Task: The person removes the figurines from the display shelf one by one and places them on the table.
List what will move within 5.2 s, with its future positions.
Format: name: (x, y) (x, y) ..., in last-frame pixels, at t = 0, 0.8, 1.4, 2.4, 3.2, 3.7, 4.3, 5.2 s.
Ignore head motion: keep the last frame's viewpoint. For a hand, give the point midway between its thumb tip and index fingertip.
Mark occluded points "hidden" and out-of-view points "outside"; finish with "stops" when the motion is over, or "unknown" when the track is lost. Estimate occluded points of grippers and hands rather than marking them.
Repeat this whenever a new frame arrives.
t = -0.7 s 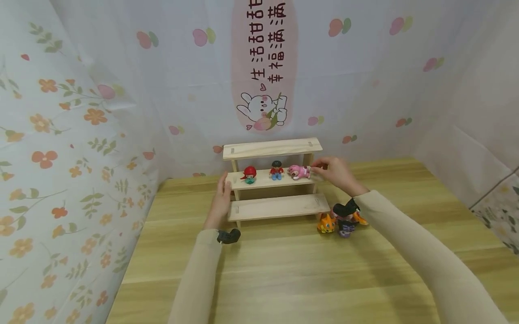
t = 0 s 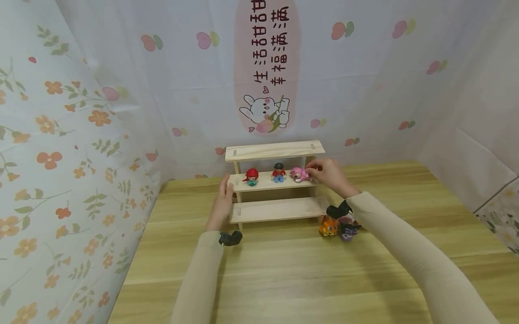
pink animal figurine: (301, 175) (301, 180) (305, 212) (304, 231) stops
right hand: (309, 170) (310, 177) (314, 208) (310, 228) (311, 229) (308, 221) (300, 200) (290, 161)

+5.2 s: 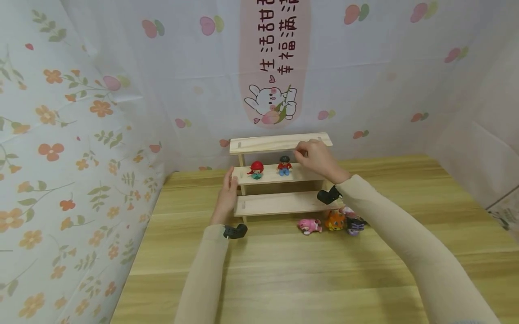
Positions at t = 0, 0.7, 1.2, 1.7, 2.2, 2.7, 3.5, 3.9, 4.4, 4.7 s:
boy figurine in red jacket and blue pants: (285, 166) (284, 166) (286, 171) (286, 187) (287, 207) (289, 219) (291, 224) stops
right hand: (297, 154) (285, 160) (288, 166) (287, 182) (289, 201) (289, 215) (290, 222) (290, 222) (288, 218) (285, 212)

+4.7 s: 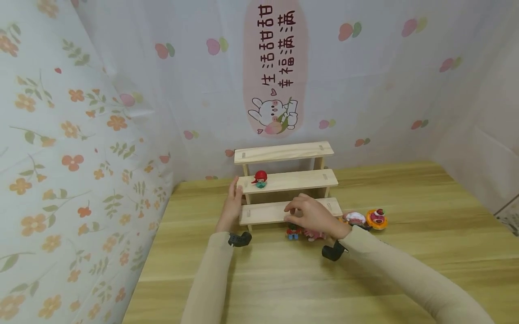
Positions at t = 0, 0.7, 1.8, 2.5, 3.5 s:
red-haired mermaid figurine: (260, 179) (260, 179) (261, 179) (263, 188) (271, 229)
right hand: (287, 217) (272, 180) (261, 177) (263, 186) (271, 230)

